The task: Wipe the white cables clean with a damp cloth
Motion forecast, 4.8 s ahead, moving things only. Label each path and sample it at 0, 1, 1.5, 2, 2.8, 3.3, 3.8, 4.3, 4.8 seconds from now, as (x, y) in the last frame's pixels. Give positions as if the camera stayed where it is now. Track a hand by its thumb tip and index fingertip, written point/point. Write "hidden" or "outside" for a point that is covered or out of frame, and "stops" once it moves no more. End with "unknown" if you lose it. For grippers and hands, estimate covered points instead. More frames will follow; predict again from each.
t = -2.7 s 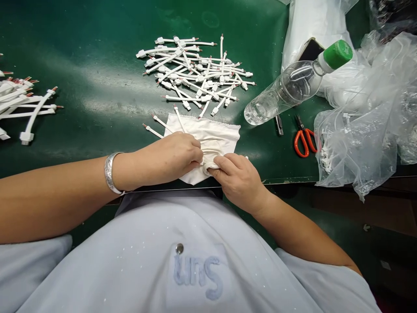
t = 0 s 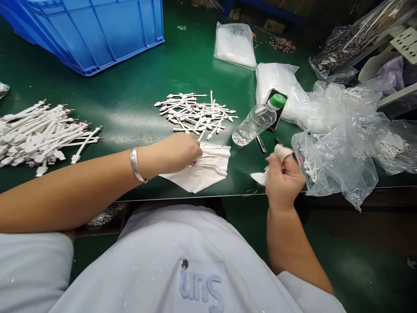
small white wiping rag: (280, 155) (284, 136) (311, 99) (204, 174) (212, 176) (212, 177) (210, 175) (191, 180) (198, 182)
clear bottle with green cap: (259, 120) (271, 122) (260, 117) stops
left hand: (191, 154)/(191, 160) (188, 147)/(196, 152) (186, 172)/(187, 173) (175, 183)/(177, 180) (176, 184)/(174, 191) (177, 184)/(177, 189) (177, 175)/(175, 178) (179, 180)/(180, 181) (178, 179)/(179, 182)
right hand: (279, 151)/(277, 145) (305, 112)/(297, 120) (294, 106)/(291, 113) (207, 181)/(197, 180) (213, 184)/(208, 186) (219, 184)/(212, 187) (214, 179)/(212, 186) (193, 186)/(189, 188) (205, 185)/(198, 184)

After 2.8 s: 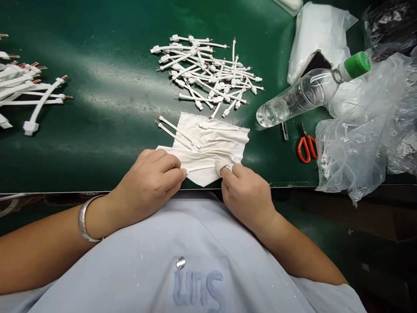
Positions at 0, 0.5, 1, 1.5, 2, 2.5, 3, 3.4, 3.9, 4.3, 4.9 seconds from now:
small white wiping rag: (224, 165) (224, 166) (223, 163) (199, 168) (208, 172) (222, 159) (224, 161) (253, 158) (250, 168) (206, 179) (208, 182)
short white cable: (202, 169) (202, 169) (202, 159) (204, 167) (205, 162) (213, 153) (211, 155) (209, 158) stops
short white cable: (173, 136) (173, 136) (173, 136) (173, 136) (173, 136) (173, 136) (173, 136) (204, 147) (211, 174) (211, 180) (212, 181)
left hand: (181, 174)/(178, 181) (183, 174)/(181, 178) (183, 162)/(180, 165) (185, 168)/(185, 169) (184, 168)/(183, 169) (185, 158)/(184, 163) (193, 152)/(193, 156) (208, 150)/(203, 147) (191, 178)/(193, 177) (192, 180)/(193, 182) (192, 180)/(192, 186)
right hand: (226, 175)/(218, 175) (232, 175)/(223, 177) (227, 169)/(223, 176) (203, 178)/(196, 176) (217, 177)/(206, 173) (226, 168)/(218, 165) (228, 169)/(218, 167) (245, 167)/(237, 171) (245, 173)/(237, 176) (210, 184)/(202, 183) (206, 187)/(210, 192)

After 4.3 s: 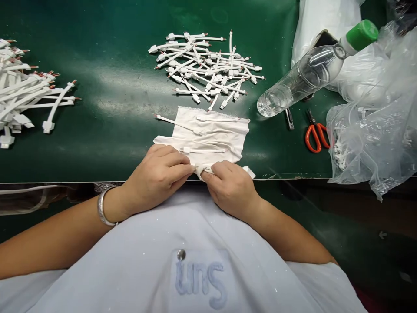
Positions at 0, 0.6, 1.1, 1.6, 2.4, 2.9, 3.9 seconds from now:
small white wiping rag: (204, 170) (206, 173) (221, 167) (217, 167) (249, 155) (234, 152) (202, 156)
short white cable: (210, 171) (210, 171) (209, 165) (208, 164) (211, 164) (211, 161) (209, 157)
left hand: (190, 171)/(191, 173) (190, 170)/(191, 177) (190, 171)/(191, 177) (189, 172)/(191, 176) (189, 170)/(190, 176) (194, 162)/(193, 164) (192, 157)/(190, 161)
right hand: (207, 174)/(202, 175) (204, 177)/(210, 183) (226, 174)/(221, 176) (224, 176)/(214, 173) (253, 162)/(247, 167) (231, 161)/(231, 166) (204, 165)/(199, 165)

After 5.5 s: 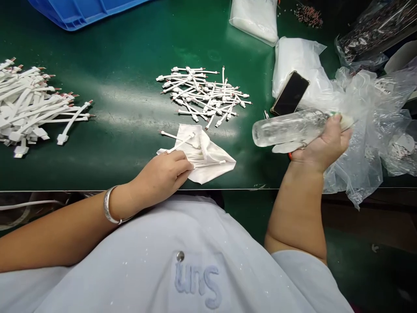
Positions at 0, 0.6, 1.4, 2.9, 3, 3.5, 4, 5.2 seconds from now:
small white wiping rag: (344, 123) (210, 163) (219, 164) (241, 136) (237, 142) (262, 144) (267, 138) (213, 156)
clear bottle with green cap: (296, 128) (279, 115) stops
short white cable: (179, 139) (179, 139) (179, 139) hidden hidden hidden (191, 118) (214, 179)
left hand: (189, 170)/(190, 173) (189, 169)/(189, 173) (189, 169)/(187, 175) (191, 144)/(194, 152) (190, 140)/(192, 146) (195, 144)/(191, 150) (192, 96)/(192, 76) (195, 180)/(197, 178)
right hand: (335, 116)/(331, 117) (216, 169)/(207, 170) (226, 169)/(218, 171) (230, 138)/(231, 140) (227, 144)/(228, 145) (247, 144)/(256, 145) (255, 139)/(257, 143) (214, 161)/(211, 160)

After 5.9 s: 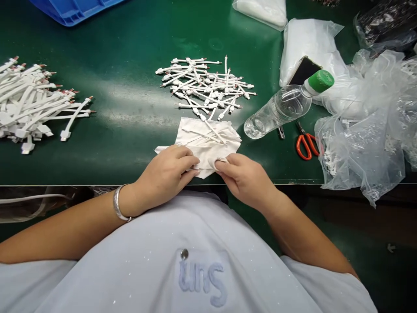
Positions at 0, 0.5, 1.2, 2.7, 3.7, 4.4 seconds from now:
small white wiping rag: (218, 163) (205, 168) (206, 167) (330, 126) (208, 166) (208, 167)
clear bottle with green cap: (287, 105) (287, 105) (287, 105) (307, 112) (296, 100) (296, 100)
left hand: (197, 169)/(198, 167) (195, 169)/(196, 173) stops
right hand: (223, 168)/(215, 167) (210, 178)/(202, 171) (213, 175)/(203, 172) (349, 102)/(337, 101) (213, 172)/(202, 173) (210, 175)/(209, 175)

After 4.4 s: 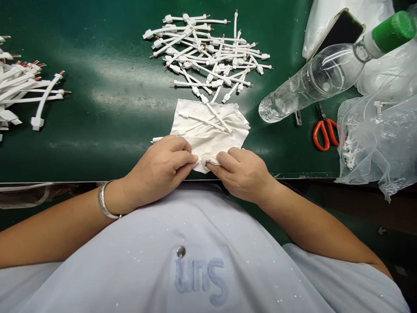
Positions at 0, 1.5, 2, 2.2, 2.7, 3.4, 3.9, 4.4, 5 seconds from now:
small white wiping rag: (208, 161) (226, 159) (204, 165) (234, 154) (217, 161) (205, 160) (239, 146) (240, 151) (203, 159)
right hand: (211, 170)/(210, 169) (226, 163)/(218, 162) (213, 172)/(208, 169) (237, 163)/(228, 161) (222, 166)/(211, 165) (210, 167)/(203, 167) (233, 154)/(232, 154) (241, 154)/(232, 157) (209, 168)/(203, 167)

